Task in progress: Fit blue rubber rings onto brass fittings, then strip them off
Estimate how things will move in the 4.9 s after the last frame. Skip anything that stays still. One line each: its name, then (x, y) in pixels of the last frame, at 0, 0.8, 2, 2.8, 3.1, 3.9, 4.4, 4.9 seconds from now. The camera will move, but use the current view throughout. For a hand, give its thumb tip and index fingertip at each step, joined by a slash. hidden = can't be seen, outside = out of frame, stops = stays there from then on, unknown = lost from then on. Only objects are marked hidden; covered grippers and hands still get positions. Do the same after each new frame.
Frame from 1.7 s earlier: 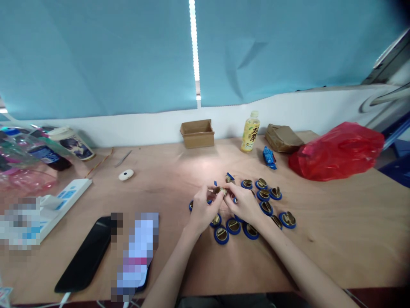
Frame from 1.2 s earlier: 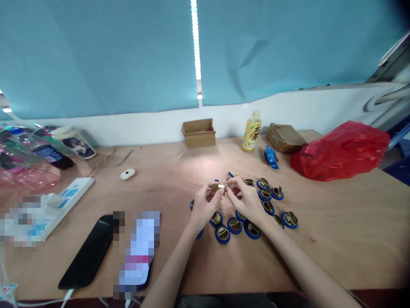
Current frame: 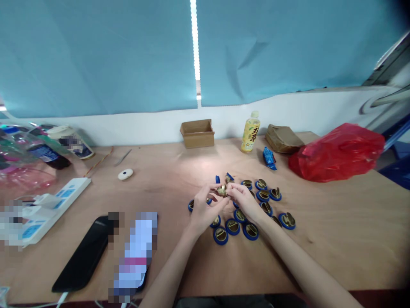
brass fitting: (222, 191) (187, 182) (192, 187) (197, 181) stops
blue rubber ring: (217, 179) (181, 175) (179, 184) stops
brass fitting: (228, 179) (228, 179) (228, 179) (228, 179) (226, 179) (221, 179) (213, 188) (213, 189)
blue rubber ring: (230, 175) (230, 175) (230, 175) (230, 175) (230, 175) (221, 174) (213, 184) (213, 184)
left hand: (226, 198)/(222, 187) (194, 184)/(189, 178) (200, 189)/(197, 185) (194, 183)/(193, 179) (196, 184)/(197, 183) (206, 185)/(207, 180) (216, 187)/(215, 184) (222, 199)/(215, 186)
right hand: (225, 190)/(232, 198) (224, 187)/(228, 195) (223, 198)/(222, 201) (220, 194)/(218, 194) (215, 186)/(212, 185) (227, 178)/(223, 178) (218, 191)/(216, 183) (220, 190)/(219, 183)

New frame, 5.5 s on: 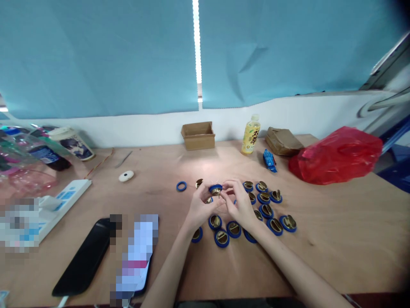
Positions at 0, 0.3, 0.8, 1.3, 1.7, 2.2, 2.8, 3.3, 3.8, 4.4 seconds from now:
blue rubber ring: (215, 187) (217, 188) (216, 188) (212, 189) (216, 191) (216, 190) (215, 191) (217, 194) (184, 180) (181, 184)
left hand: (226, 200)/(217, 188) (227, 201)/(219, 189) (223, 199)/(218, 188) (214, 191)/(215, 184) (214, 187)/(217, 179) (218, 193)/(217, 184) (214, 190)/(215, 184) (215, 191)/(216, 185) (190, 182)/(185, 175) (184, 186)/(182, 179)
right hand: (224, 192)/(222, 188) (225, 194)/(223, 190) (224, 194)/(222, 192) (225, 191)/(222, 187) (220, 191)/(222, 197) (221, 190)/(226, 195) (220, 192)/(225, 195) (221, 195)/(230, 197) (222, 190)/(232, 194) (219, 194)/(230, 197)

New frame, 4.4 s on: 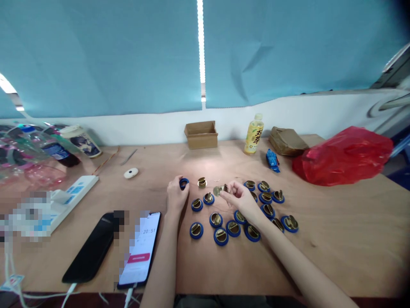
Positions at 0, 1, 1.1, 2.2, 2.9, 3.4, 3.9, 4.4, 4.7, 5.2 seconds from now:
brass fitting: (219, 190) (218, 192) (218, 192) (219, 190) (221, 189) (194, 180) (194, 185) (195, 188) (196, 188) (201, 188)
left hand: (186, 184)/(184, 177) (186, 184)/(185, 179) (187, 184)/(185, 179) (218, 190)/(222, 186) (222, 192)/(224, 186) (200, 179)/(192, 174) (201, 188)/(199, 184) (199, 192)/(200, 187) (201, 192)/(202, 187) (201, 187)/(198, 181)
right hand: (220, 192)/(231, 195) (219, 194)/(230, 196) (218, 194)/(230, 196) (218, 195)/(225, 199) (222, 191)/(230, 202) (228, 186)/(232, 193) (225, 178)/(225, 180) (218, 184)/(215, 182) (212, 197)/(211, 198) (219, 192)/(225, 198)

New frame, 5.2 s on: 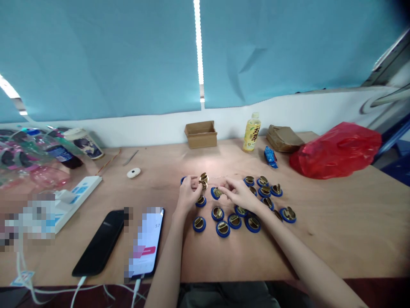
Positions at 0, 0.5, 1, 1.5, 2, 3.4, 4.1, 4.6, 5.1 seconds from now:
brass fitting: (217, 192) (220, 184) (218, 184) (218, 183) (219, 185) (222, 182) (218, 179) stops
blue rubber ring: (216, 194) (218, 182) (217, 180) (218, 181) (218, 183) (222, 183) (218, 180) stops
left hand: (202, 184)/(199, 178) (220, 186)/(221, 182) (220, 185)/(220, 180) (221, 186)/(220, 182) (222, 188)/(219, 183) (221, 189)/(218, 183) (216, 187)/(213, 181) (217, 189)/(213, 185) (215, 187)/(212, 184)
right hand: (219, 187)/(225, 192) (224, 179)/(225, 184) (222, 182)/(221, 179) (223, 183)/(222, 181) (224, 186)/(223, 183) (225, 185)/(222, 182) (221, 184)/(223, 180) (223, 186)/(222, 182) (222, 180)/(224, 179)

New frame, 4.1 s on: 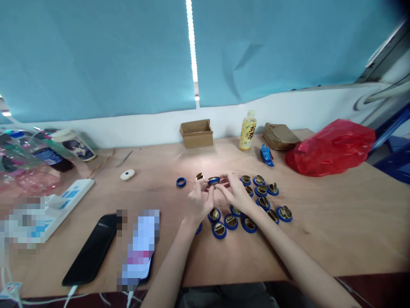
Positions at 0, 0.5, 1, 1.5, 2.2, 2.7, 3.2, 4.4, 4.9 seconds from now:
brass fitting: (214, 180) (215, 181) (213, 180) (222, 180) (223, 178) (222, 178) (218, 178) (218, 187) (207, 187)
blue rubber ring: (214, 181) (215, 184) (213, 185) (215, 190) (194, 183) (182, 180) hidden (182, 180) (182, 180)
right hand: (217, 185)/(219, 181) (219, 186)/(219, 182) (218, 181)/(220, 180) (224, 176)/(225, 181) (226, 173)/(227, 179) (225, 174)/(227, 180) (220, 180)/(221, 183) (219, 182)/(216, 182) (215, 190)/(211, 183)

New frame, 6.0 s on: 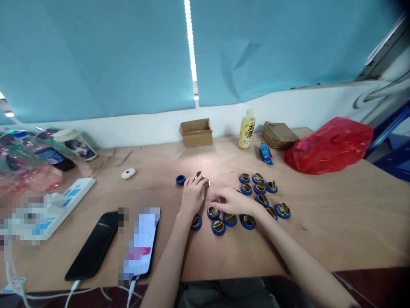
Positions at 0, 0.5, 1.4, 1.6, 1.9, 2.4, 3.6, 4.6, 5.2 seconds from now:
brass fitting: (213, 210) (215, 192) (211, 182) (211, 182) (212, 183) (213, 184) (212, 179) (213, 173) (217, 167)
blue rubber ring: (213, 213) (214, 195) (211, 180) stops
left hand: (204, 186)/(209, 182) (206, 182)/(210, 180) (213, 186)/(212, 178) (214, 186)/(212, 178) (215, 187)/(213, 179) (214, 186)/(213, 178) (207, 186)/(206, 182) (211, 183)/(207, 180) (212, 182)/(205, 178)
right hand: (213, 204)/(215, 207) (213, 192)/(217, 194) (215, 185)/(213, 179) (216, 184)/(213, 178) (217, 184)/(214, 179) (217, 185)/(217, 181) (215, 184)/(216, 179) (218, 176)/(217, 176) (221, 176)/(218, 169)

